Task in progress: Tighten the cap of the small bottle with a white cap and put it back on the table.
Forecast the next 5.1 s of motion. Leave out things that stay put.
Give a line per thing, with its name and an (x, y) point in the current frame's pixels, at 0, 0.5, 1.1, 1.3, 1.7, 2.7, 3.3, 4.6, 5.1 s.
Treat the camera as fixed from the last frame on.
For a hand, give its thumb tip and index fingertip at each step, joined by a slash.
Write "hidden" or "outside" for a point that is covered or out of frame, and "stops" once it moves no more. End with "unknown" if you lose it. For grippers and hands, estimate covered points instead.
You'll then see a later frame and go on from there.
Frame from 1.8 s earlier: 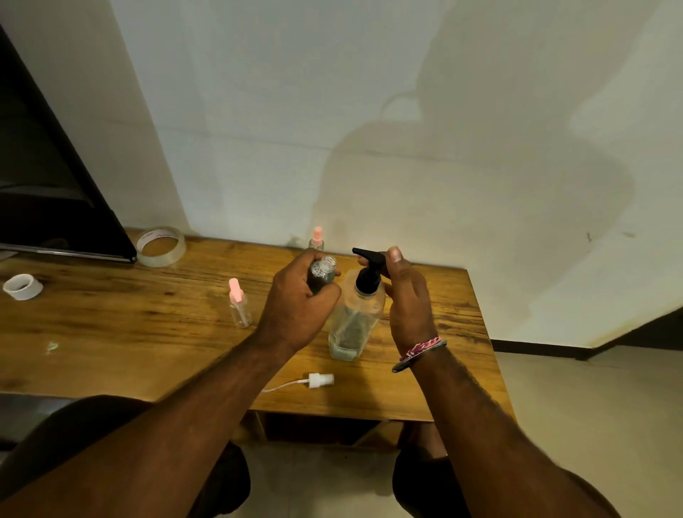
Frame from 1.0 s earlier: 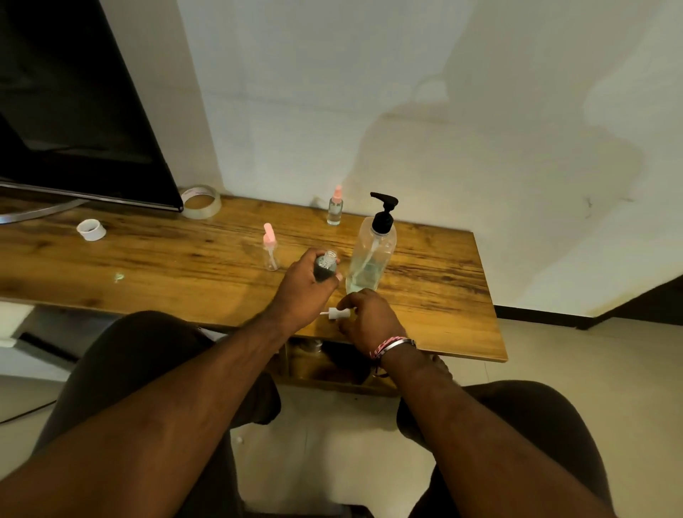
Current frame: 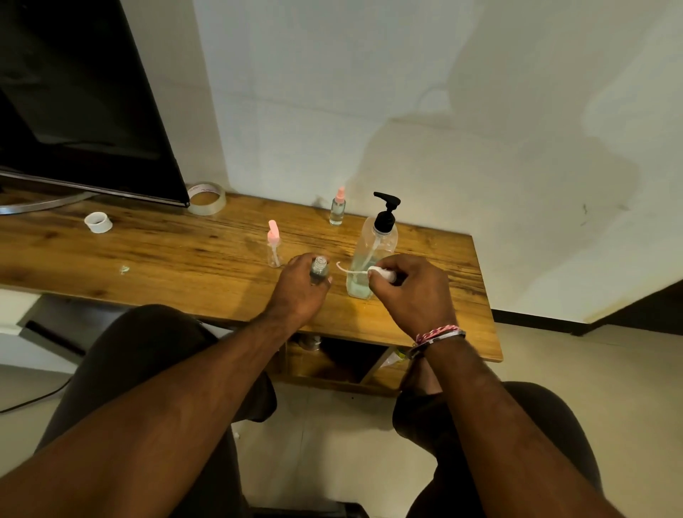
small clear spray bottle: (319, 271) (325, 273) (332, 277) (336, 278) (332, 277) (322, 259) (324, 254) (330, 255) (329, 252)
white spray cap with tube: (381, 274) (379, 254) (372, 265) (363, 262) (347, 261) (326, 240) (331, 235) (339, 237) (341, 232)
left hand: (332, 277)/(326, 256) (340, 280)/(335, 261) (346, 286)/(343, 266) (347, 288)/(345, 265) (344, 288)/(346, 271) (338, 270)/(338, 252) (341, 267)/(342, 255) (345, 272)/(346, 251) (346, 267)/(346, 248)
right hand: (373, 272)/(375, 267) (380, 247)/(378, 257) (361, 261)/(365, 265) (353, 263)/(356, 261) (340, 265)/(343, 259) (323, 246)/(333, 236) (325, 243)/(332, 231) (336, 247)/(334, 235) (326, 234)/(346, 240)

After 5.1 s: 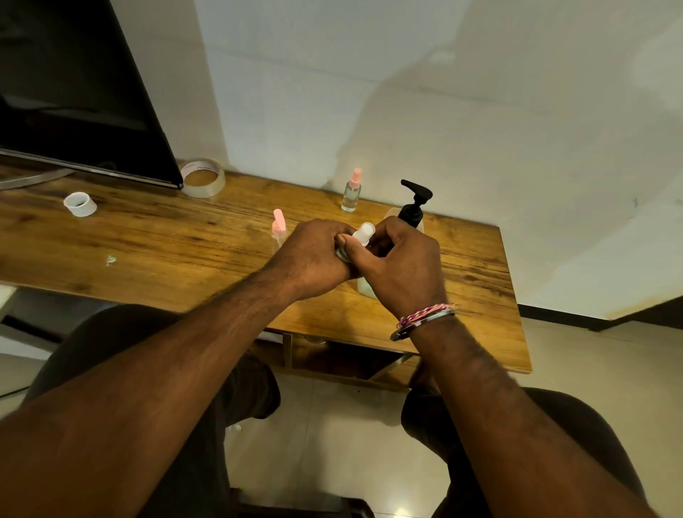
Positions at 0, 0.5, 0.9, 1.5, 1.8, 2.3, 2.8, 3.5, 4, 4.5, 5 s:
small clear spray bottle: (345, 252) (344, 253) (344, 251) (345, 253) (343, 252) (345, 253) (344, 250) (340, 245) (342, 259) (349, 255) (342, 302)
white spray cap with tube: (363, 234) (361, 236) (361, 229) (361, 232) (361, 231) (361, 232) (358, 230) (354, 224) (355, 215) (367, 217) (394, 260)
left hand: (364, 271)/(365, 248) (367, 269)/(369, 250) (366, 268)/(366, 250) (368, 268)/(367, 248) (365, 268)/(366, 251) (364, 268)/(367, 243) (369, 264)/(365, 244) (361, 257)/(360, 240) (352, 269)/(353, 241) (365, 263)/(362, 243) (349, 304)/(371, 291)
right hand: (344, 234)/(366, 240) (351, 242)/(351, 231) (345, 235)/(366, 233) (349, 241)/(363, 233) (342, 235)/(353, 219) (338, 241)/(367, 235) (348, 239)/(358, 232) (343, 232)/(346, 223) (345, 229)/(345, 220) (354, 222)/(352, 232) (354, 256)/(374, 264)

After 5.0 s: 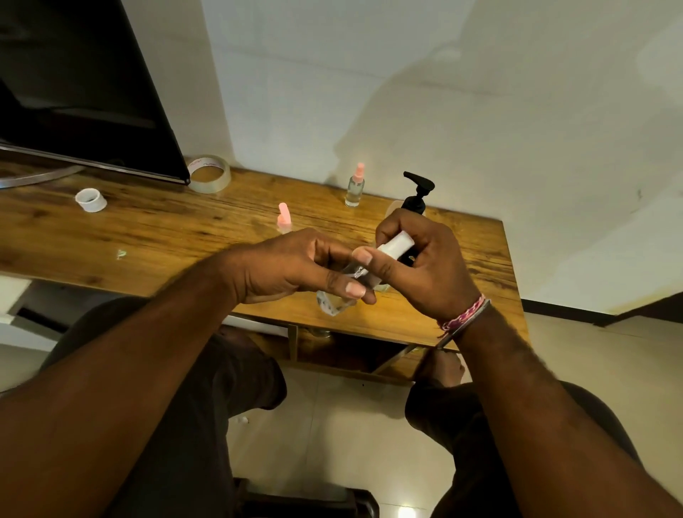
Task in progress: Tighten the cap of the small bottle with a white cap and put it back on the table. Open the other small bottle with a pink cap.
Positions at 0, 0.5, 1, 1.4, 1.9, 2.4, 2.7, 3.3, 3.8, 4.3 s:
small clear spray bottle: (346, 288) (349, 271) (355, 252) (322, 270) (315, 233) (319, 179) (318, 178) (316, 187) stops
white spray cap with tube: (396, 247) (395, 243) (371, 229) (333, 244) (318, 215) (321, 166) stops
small clear pump bottle: (284, 230) (284, 230) (284, 230) (284, 230) (283, 232) (283, 191) (283, 193) (290, 219) (321, 282) (340, 272)
pink pump cap with tube: (284, 215) (284, 215) (284, 215) (284, 215) (282, 215) (279, 174) (280, 177) (285, 202) (320, 262) (348, 250)
left hand: (353, 291)/(374, 279) (363, 282)/(374, 263) (357, 272)/(361, 239) (320, 290)/(309, 270) (300, 230)/(278, 214) (294, 193)/(284, 182) (296, 194)/(286, 187) (301, 215)/(291, 213) (335, 281)/(330, 270) (349, 271)/(339, 272)
right hand: (358, 244)/(377, 252) (368, 227)/(380, 261) (334, 247)/(360, 231) (313, 259)/(333, 249) (304, 227)/(318, 220) (311, 177)/(324, 170) (309, 175)/(323, 172) (311, 212)/(319, 201) (322, 269)/(323, 263) (338, 255)/(344, 255)

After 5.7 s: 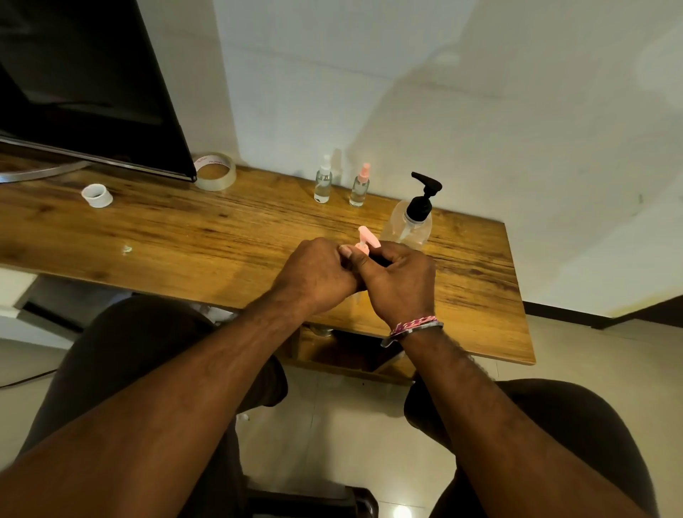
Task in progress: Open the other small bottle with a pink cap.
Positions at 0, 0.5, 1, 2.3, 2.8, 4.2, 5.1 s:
small clear pump bottle: hidden hidden hidden hidden (355, 270) (341, 260) (321, 240)
pink pump cap with tube: (365, 241) (366, 240) (370, 239) (376, 245) (373, 252) (383, 253) (417, 276)
left hand: (370, 275)/(359, 276) (363, 276)/(362, 271) (370, 274)/(361, 272) (368, 273)/(363, 260) (369, 285)/(359, 281) (355, 276)/(350, 259) (336, 246)/(333, 245)
right hand: (349, 246)/(358, 244) (341, 248)/(357, 245) (349, 248)/(359, 243) (351, 242)/(370, 221) (362, 262)/(364, 229) (366, 250)/(370, 244) (402, 273)/(405, 274)

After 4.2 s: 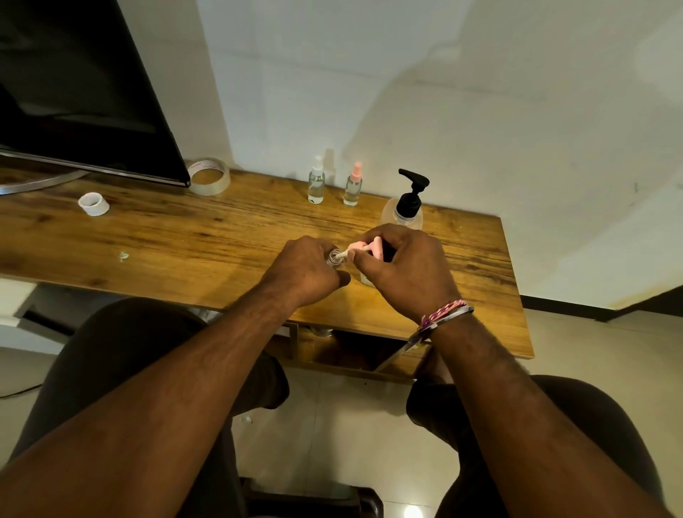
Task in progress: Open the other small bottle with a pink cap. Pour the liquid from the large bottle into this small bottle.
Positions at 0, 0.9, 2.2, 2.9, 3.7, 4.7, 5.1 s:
small clear pump bottle: (333, 260) (312, 240) (323, 255) (322, 245) (394, 196) (442, 220) (447, 209)
pink pump cap with tube: (365, 249) (400, 270) hidden (334, 273) stops
large clear bottle with black pump: (401, 219) (401, 219) (401, 219) (401, 219) (420, 231) (469, 247) (481, 251)
left hand: (348, 274)/(342, 258) (328, 245)/(325, 245) (328, 258)/(325, 237) (330, 249)/(324, 231) (411, 200)/(404, 183) (459, 226)/(458, 221) (462, 214)/(459, 208)
right hand: (355, 248)/(359, 242) (393, 269)/(396, 271) (324, 294)/(328, 285) (337, 267)/(337, 257) (436, 174)/(436, 187) (494, 186)/(454, 213) (499, 197)/(460, 215)

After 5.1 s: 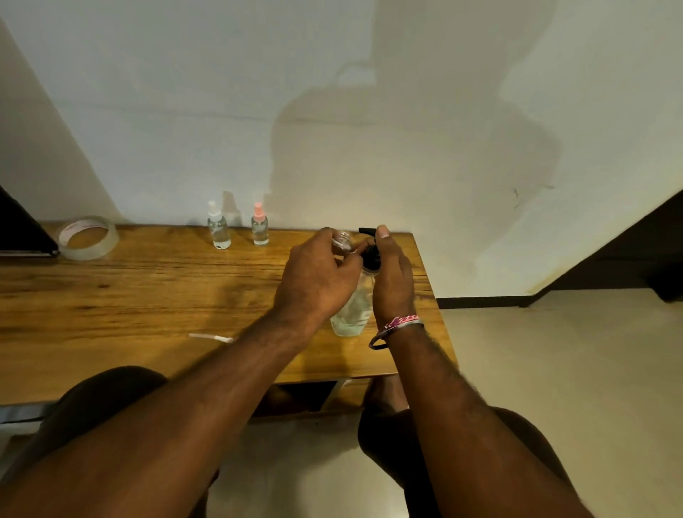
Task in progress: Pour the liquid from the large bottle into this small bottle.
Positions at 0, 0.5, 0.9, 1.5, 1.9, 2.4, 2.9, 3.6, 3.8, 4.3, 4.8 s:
large clear bottle with black pump: (359, 296) (357, 295) (355, 294) (352, 296) (350, 297) (347, 298) stops
right hand: (382, 229)/(355, 248) (377, 229)/(350, 240) (371, 225)/(342, 238) (375, 230)/(346, 243) (379, 226)/(345, 239) (372, 229)/(346, 247) (372, 224)/(343, 246) (372, 229)/(345, 247) (373, 226)/(341, 243) (373, 231)/(346, 247) (370, 223)/(340, 242)

